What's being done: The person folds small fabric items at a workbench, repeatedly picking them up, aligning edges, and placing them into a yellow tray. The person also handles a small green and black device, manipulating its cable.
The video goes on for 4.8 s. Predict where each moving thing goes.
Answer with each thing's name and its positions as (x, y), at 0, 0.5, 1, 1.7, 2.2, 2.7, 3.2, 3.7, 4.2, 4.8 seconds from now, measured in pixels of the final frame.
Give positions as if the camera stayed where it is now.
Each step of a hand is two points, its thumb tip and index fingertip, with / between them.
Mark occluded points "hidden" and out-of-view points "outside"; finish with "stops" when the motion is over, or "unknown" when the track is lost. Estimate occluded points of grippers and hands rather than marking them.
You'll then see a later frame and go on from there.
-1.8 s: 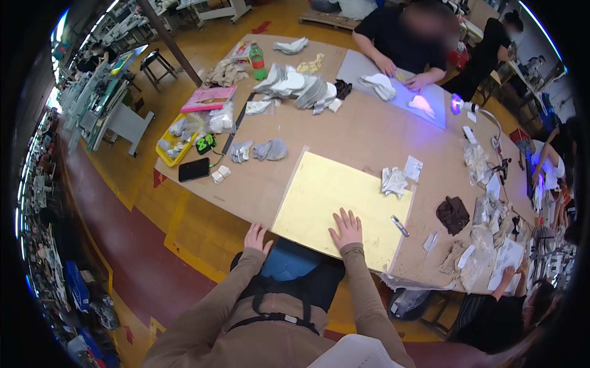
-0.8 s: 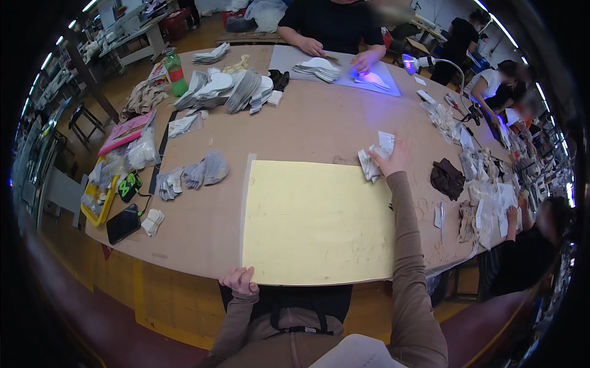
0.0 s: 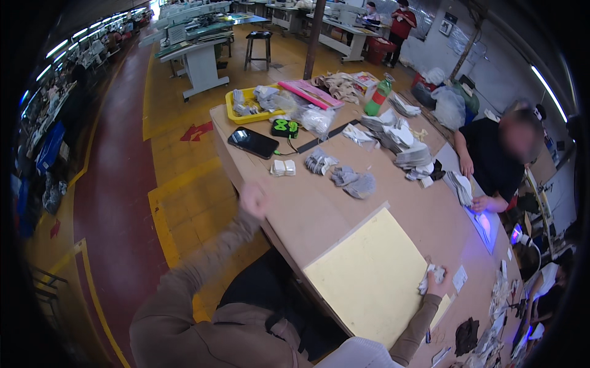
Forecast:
yellow plastic tray: (258, 105) (247, 106) (232, 99) (253, 97) (414, 214) (409, 221) stops
banded bundle of grey-white fabric pieces: (320, 162) (320, 162) (320, 162) (320, 162) (320, 162) (320, 162) (323, 161) (397, 250) (385, 261) (384, 265)
left hand: (266, 195)/(266, 187) (226, 113)/(216, 118) (201, 98)/(199, 101) (197, 88)/(200, 90) (381, 189)/(378, 190) (361, 187)/(362, 173) (323, 164)/(318, 146) (395, 258)/(405, 240) (382, 268)/(389, 249) (384, 254)/(388, 253)
right hand: (431, 273)/(443, 267) (429, 273)/(441, 267) (428, 271)/(439, 265) (427, 270)/(438, 265) (427, 271)/(438, 266) (424, 269)/(435, 263) (438, 269)/(449, 266) (388, 266)/(410, 249) (381, 268)/(401, 249) (393, 267)/(396, 255)

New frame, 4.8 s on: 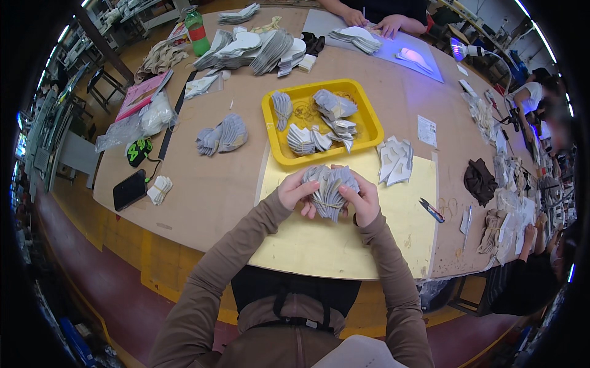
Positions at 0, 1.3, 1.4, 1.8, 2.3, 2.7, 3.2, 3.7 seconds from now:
banded bundle of grey-white fabric pieces: (329, 190) (308, 191) (315, 181) (310, 183) (247, 163) (242, 167) stops
thick stack of grey-white fabric pieces: (301, 139) (301, 139) (301, 139) (301, 139) (296, 142) (288, 163) (287, 176) (294, 182)
left hand: (316, 182)/(326, 171) (316, 183)/(313, 164) (317, 188)/(315, 158) (313, 206)/(315, 161) (249, 169)/(245, 141) (291, 165)/(309, 153) (291, 162)/(309, 152) (307, 173)/(312, 161)
right hand: (339, 187)/(333, 169) (311, 206)/(319, 171) (313, 197)/(325, 171) (330, 186)/(333, 164) (311, 151)/(316, 132) (309, 191)/(305, 181) (322, 187)/(321, 176) (315, 201)/(314, 197)

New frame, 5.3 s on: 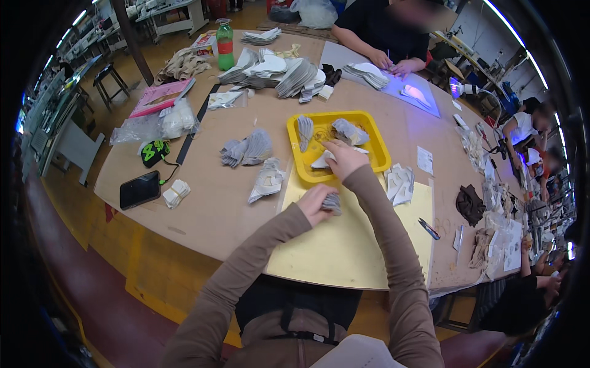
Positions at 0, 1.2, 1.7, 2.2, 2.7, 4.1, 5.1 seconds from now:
thick stack of grey-white fabric pieces: (330, 202) (324, 190) (327, 192) (337, 216) (335, 214) (340, 213) (341, 213)
banded bundle of grey fabric pieces: (349, 132) (349, 132) (349, 132) (349, 132) (349, 132) (351, 136) (325, 156)
loose stack of grey-white fabric pieces: (358, 153) (358, 153) (358, 153) (357, 152) (369, 158) stops
left hand: (329, 210)/(335, 184) (320, 188)/(330, 178) (327, 199)/(329, 174) (337, 224)/(342, 201) (334, 225)/(343, 203) (334, 222)/(346, 201) (336, 224)/(349, 201)
right hand: (334, 159)/(331, 143) (362, 161)/(362, 150) (351, 189)/(353, 164) (359, 162)/(369, 146) (378, 163)/(376, 150) (372, 152)/(365, 135) (324, 131)/(321, 124)

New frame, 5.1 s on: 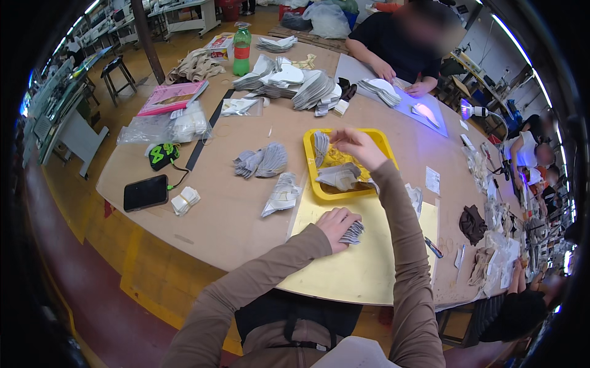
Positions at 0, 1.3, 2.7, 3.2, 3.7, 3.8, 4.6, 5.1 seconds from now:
thick stack of grey-white fabric pieces: (350, 232) (349, 230) (351, 234) (346, 228) (339, 220) (339, 221) (345, 236) (358, 252)
small bundle of grey-white fabric pieces: (321, 146) (364, 157) (373, 158) stops
left hand: (345, 243)/(359, 221) (344, 242)/(355, 218) (349, 247)/(353, 216) (340, 239)/(342, 213) (341, 225)/(342, 209) (338, 223)/(342, 215) (339, 227)/(348, 232) (354, 253)/(355, 244)
right hand: (340, 149)/(336, 142) (370, 170)/(369, 153) (364, 234)/(378, 207) (336, 242)/(359, 207) (389, 228)/(392, 208) (384, 233)/(384, 208) (362, 252)/(359, 213) (328, 295)/(325, 283)

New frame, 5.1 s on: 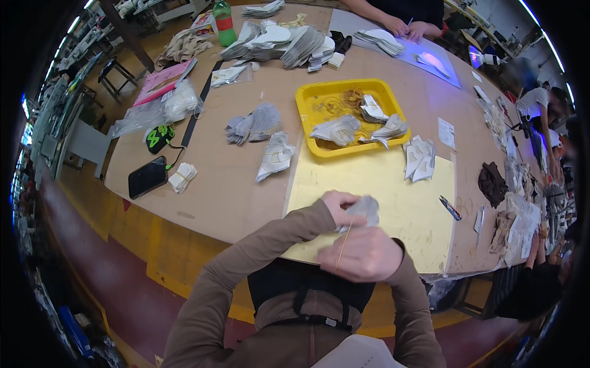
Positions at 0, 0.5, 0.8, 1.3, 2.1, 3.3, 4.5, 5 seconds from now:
thick stack of grey-white fabric pieces: (362, 213) (353, 202) (356, 211) (349, 186) (358, 198) (352, 181) (325, 98) (323, 98)
left hand: (361, 215)/(363, 205) (343, 212)/(356, 201) (355, 222)/(355, 204) (349, 189)/(354, 177) (354, 203)/(360, 187) (345, 177)/(357, 180) (354, 174)/(360, 171) (354, 177)/(360, 174)
right hand: (328, 264)/(323, 250) (386, 223)/(380, 178) (350, 248)/(348, 238) (363, 215)/(365, 203) (365, 217)/(365, 217) (376, 193)/(378, 172) (333, 98)/(337, 87) (341, 135)/(346, 111)

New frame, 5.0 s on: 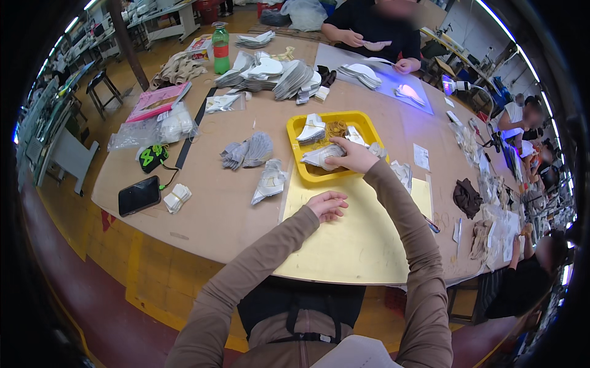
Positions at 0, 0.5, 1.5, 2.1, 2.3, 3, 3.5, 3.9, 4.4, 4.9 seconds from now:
banded bundle of grey-white fabric pieces: (270, 181) (270, 181) (273, 174) (342, 120) (337, 120) stops
banded bundle of grey fabric pieces: (323, 156) (325, 145) (329, 156) (320, 142) (324, 148) stops
loose stack of grey-white fabric pieces: (376, 151) (376, 151) (376, 151) (376, 151) (376, 151) (376, 151) (379, 145) (358, 200) (347, 199) (348, 195)
left hand: (339, 201)/(344, 198) (337, 201)/(341, 196) (337, 202)/(339, 200) (327, 167)/(326, 147) (330, 172)/(329, 150) (335, 176)/(329, 157) (332, 176)/(330, 160) (353, 203)/(355, 191) (343, 198)/(343, 189) (334, 186)/(339, 187)
right hand: (327, 162)/(330, 141) (330, 140)/(329, 139) (288, 175)/(272, 163) (354, 123)/(339, 112) (349, 122)/(332, 111) (374, 150)/(376, 136) (389, 147)/(387, 139) (369, 194)/(364, 181) (380, 165)/(378, 160) (376, 184)/(378, 178)

